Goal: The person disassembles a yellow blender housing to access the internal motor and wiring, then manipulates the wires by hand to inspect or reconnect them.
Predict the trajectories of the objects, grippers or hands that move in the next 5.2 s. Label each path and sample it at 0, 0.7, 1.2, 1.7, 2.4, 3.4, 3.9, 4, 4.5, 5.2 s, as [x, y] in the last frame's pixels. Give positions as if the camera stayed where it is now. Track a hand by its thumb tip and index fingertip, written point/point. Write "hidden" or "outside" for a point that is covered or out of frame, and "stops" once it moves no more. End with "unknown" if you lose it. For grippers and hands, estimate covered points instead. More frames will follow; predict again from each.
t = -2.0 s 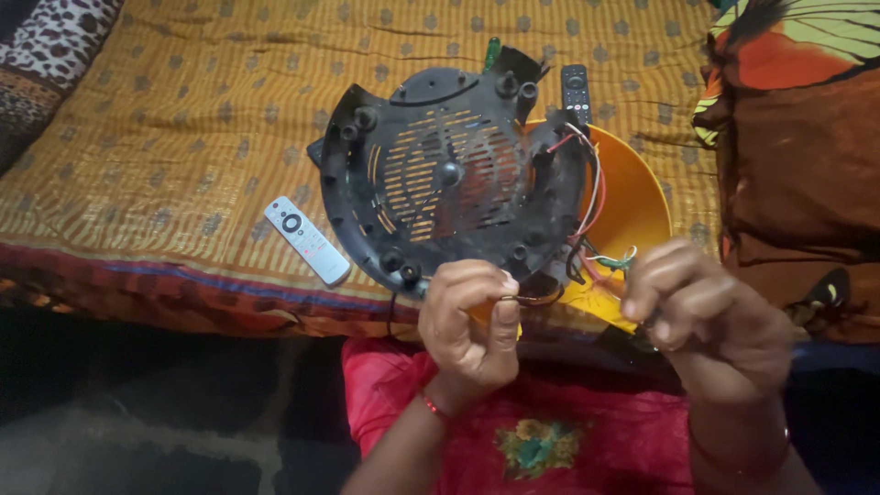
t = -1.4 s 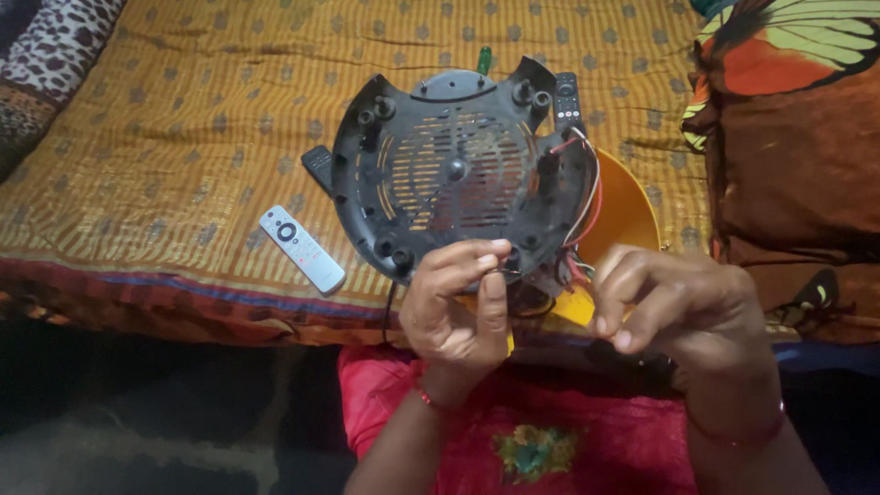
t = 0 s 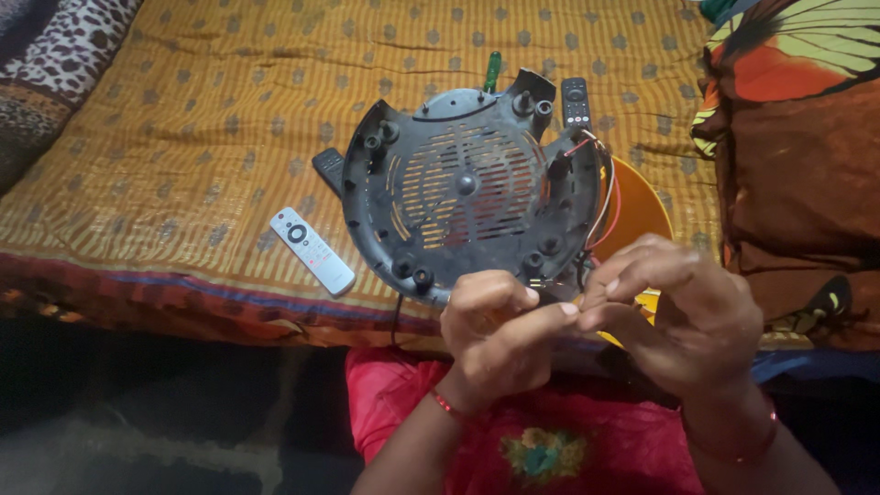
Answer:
black vented base cover: [466, 188] [472, 188] [471, 187] [473, 187] [479, 187] [480, 187] [480, 186] [483, 189] [482, 189] [491, 185]
yellowish wire with black-sleeved connector: [577, 300] [572, 324] [567, 321] [583, 320] [579, 331] [578, 327] [575, 328] [578, 330] [589, 335] hidden
left hand: [555, 308]/[571, 312] [565, 319]/[559, 316] [552, 315]/[539, 313] [569, 320]/[565, 317] [559, 322]/[559, 331] [572, 330]/[556, 319] [570, 333]/[553, 322] [568, 335]/[555, 326] [576, 338]/[562, 322] [589, 320]/[592, 317]
right hand: [579, 309]/[620, 290] [569, 318]/[617, 315] [583, 318]/[597, 305] [584, 324]/[597, 311] [591, 333]/[603, 316] [588, 321]/[606, 315] [586, 328]/[603, 316] [586, 329]/[602, 318] [604, 323]/[615, 309] [592, 350]/[602, 338]

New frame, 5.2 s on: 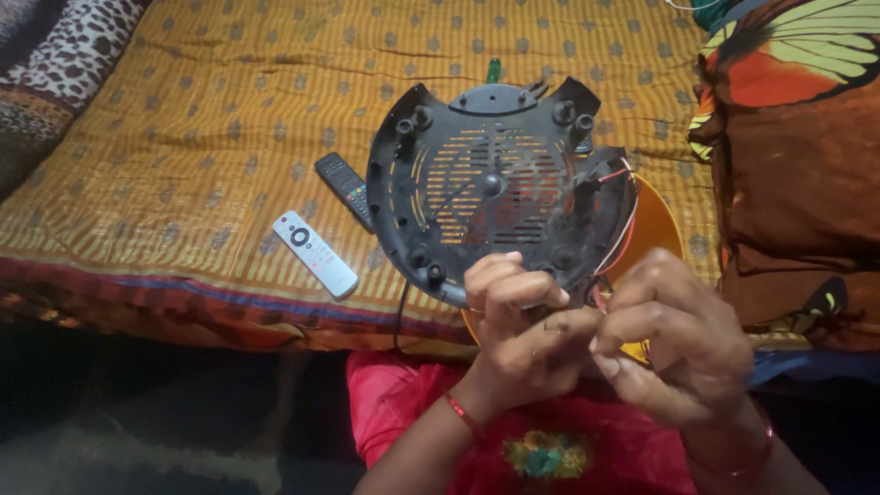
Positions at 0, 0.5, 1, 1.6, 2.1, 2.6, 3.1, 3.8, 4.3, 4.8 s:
left hand: [593, 323]/[598, 319] [598, 307]/[606, 323] [590, 322]/[596, 317] [575, 320]/[570, 317] [565, 319]/[565, 323] [571, 326]/[564, 324] [573, 327]/[566, 325] [583, 336]/[575, 332] [585, 340]/[576, 333] [585, 337]/[558, 336]
right hand: [600, 353]/[610, 340] [655, 483]/[657, 446] [578, 351]/[600, 329] [593, 344]/[610, 326] [597, 344]/[620, 331] [585, 336]/[606, 331] [582, 338]/[604, 333] [586, 338]/[607, 332] stops

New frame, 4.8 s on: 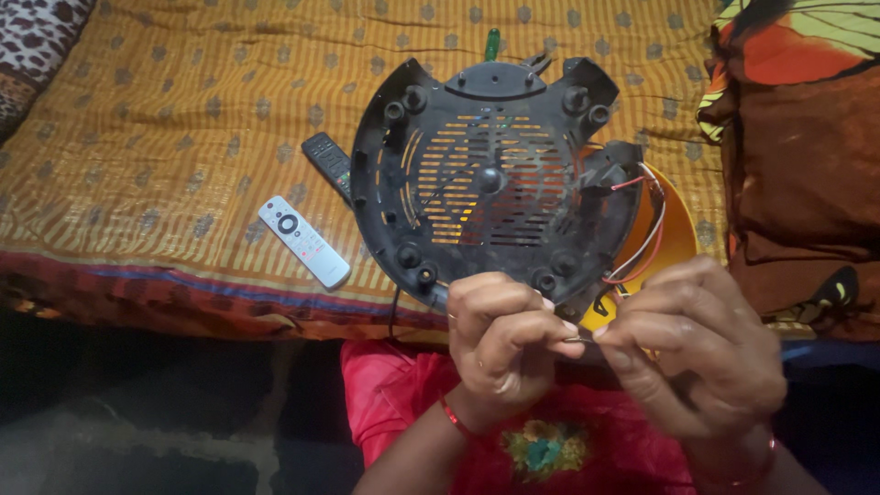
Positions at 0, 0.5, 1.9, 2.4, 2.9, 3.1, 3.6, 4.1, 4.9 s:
yellowish wire with black-sleeved connector: [582, 340] [588, 336] [591, 339] [600, 337] [603, 337] [603, 336] [599, 334] stops
left hand: [592, 328]/[564, 328] [591, 325]/[571, 326] [593, 327]/[579, 329] [591, 329]/[581, 327] [573, 317]/[579, 323] stops
right hand: [598, 334]/[616, 326] [599, 328]/[617, 324] [601, 331]/[626, 325] [605, 322]/[630, 323] [620, 332]/[681, 343] [615, 330]/[674, 349] [607, 328]/[668, 346] [613, 330]/[631, 322] [603, 318]/[615, 314]

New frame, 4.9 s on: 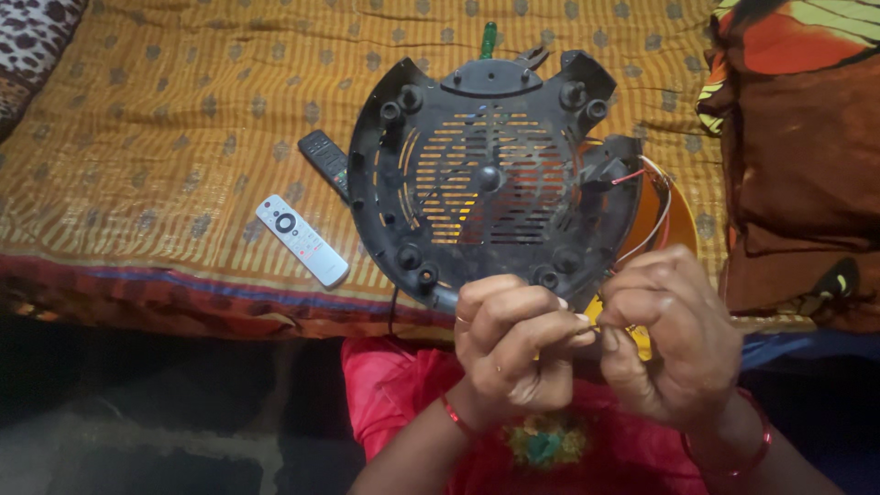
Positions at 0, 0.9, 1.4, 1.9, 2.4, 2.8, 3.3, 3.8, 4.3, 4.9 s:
black vented base cover: [488, 182] [487, 182] [476, 171] [479, 179] [480, 177] [482, 173] [481, 172] [510, 161] [431, 306] [444, 322]
black rotary switch panel: hidden hidden [663, 355] [663, 355] [663, 355] [663, 355] [663, 355] [663, 355] [663, 355] [667, 333]
yellowish wire with black-sleeved connector: [597, 327] [596, 324] [662, 301] [668, 251] [685, 236] [694, 232] [637, 209] [622, 174] [620, 154] [621, 154]
left hand: [571, 317]/[577, 320] [590, 322]/[577, 312] [525, 291]/[518, 284] [545, 286]/[536, 286] [554, 284]/[538, 287] [557, 285]/[542, 287] [592, 287]/[559, 271] [589, 258]/[552, 242] [627, 384]/[632, 370] [614, 360]/[633, 335]
right hand: [601, 316]/[614, 313] [597, 317]/[620, 307] [663, 306]/[679, 302] [692, 253]/[705, 248] [688, 222]/[701, 221] [703, 218]/[718, 213] [648, 206]/[648, 206] [621, 187]/[624, 169] [622, 163]/[624, 153] [621, 168]/[620, 156]

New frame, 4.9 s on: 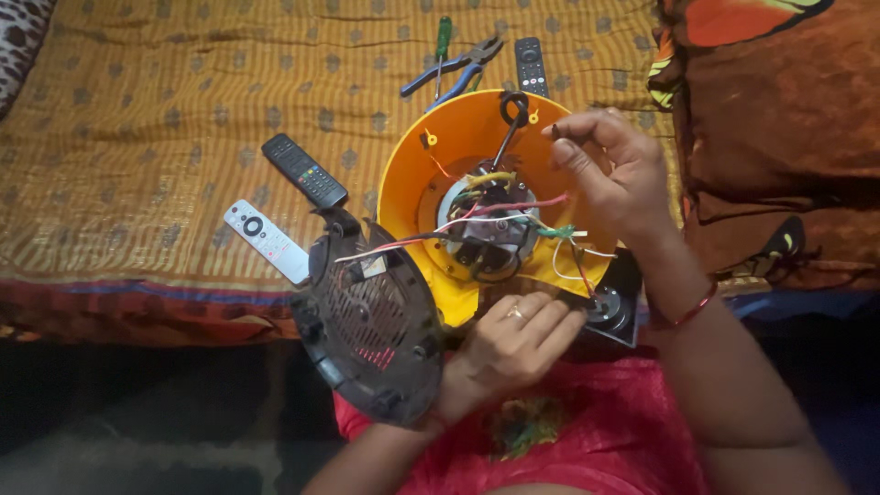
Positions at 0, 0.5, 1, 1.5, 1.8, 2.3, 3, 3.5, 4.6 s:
black rotary switch panel: [605, 305] [638, 316] [546, 306] [539, 308] [541, 306] [549, 300] [532, 311] [513, 301] [507, 313]
yellowish wire with black-sleeved connector: [555, 135] [568, 134] [567, 136] [569, 131] [570, 130] [577, 132] [551, 250] [547, 252] [529, 249]
left hand: [561, 335]/[577, 310] [578, 364]/[588, 319] [494, 325]/[524, 310] [508, 359]/[496, 325] [521, 340]/[514, 296] [494, 334]/[522, 297] [538, 359]/[494, 294] [478, 324]/[493, 305] [533, 389]/[451, 289]
right hand: [556, 149]/[555, 137] [572, 149]/[563, 141] [566, 149]/[563, 144] [567, 144]/[564, 138] [566, 143]/[563, 137] [574, 146]/[575, 136] [589, 247]/[591, 245] [572, 284]/[569, 266] [546, 279]/[540, 285]

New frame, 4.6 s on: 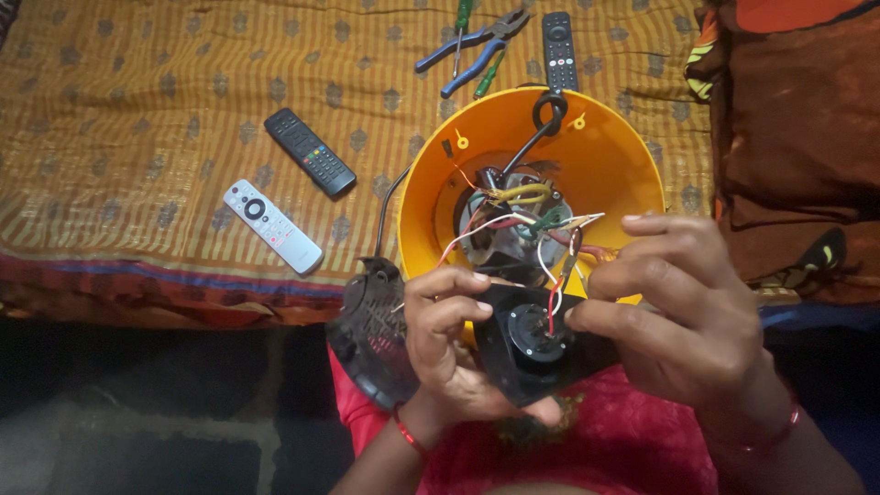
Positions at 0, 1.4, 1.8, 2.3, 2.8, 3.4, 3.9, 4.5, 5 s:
yellow-sleeved motor wire with connector: [472, 186] [472, 186] [472, 186] [472, 186] [472, 186] [472, 186] [472, 186] [474, 191] [498, 189]
left hand: [562, 419]/[475, 304] [558, 392]/[505, 299] [566, 387]/[509, 299] [587, 375]/[509, 304] [589, 397]/[501, 309] [591, 388]/[510, 324] [590, 397]/[513, 323] [586, 389]/[517, 326] [592, 399]/[516, 328]
right hand: [585, 302]/[579, 311] [582, 316]/[571, 319] [591, 316]/[570, 316] [595, 303]/[584, 299] [597, 294]/[603, 278] [607, 283]/[585, 274] [600, 256]/[591, 241] [470, 166]/[461, 139] [501, 159]/[492, 145]

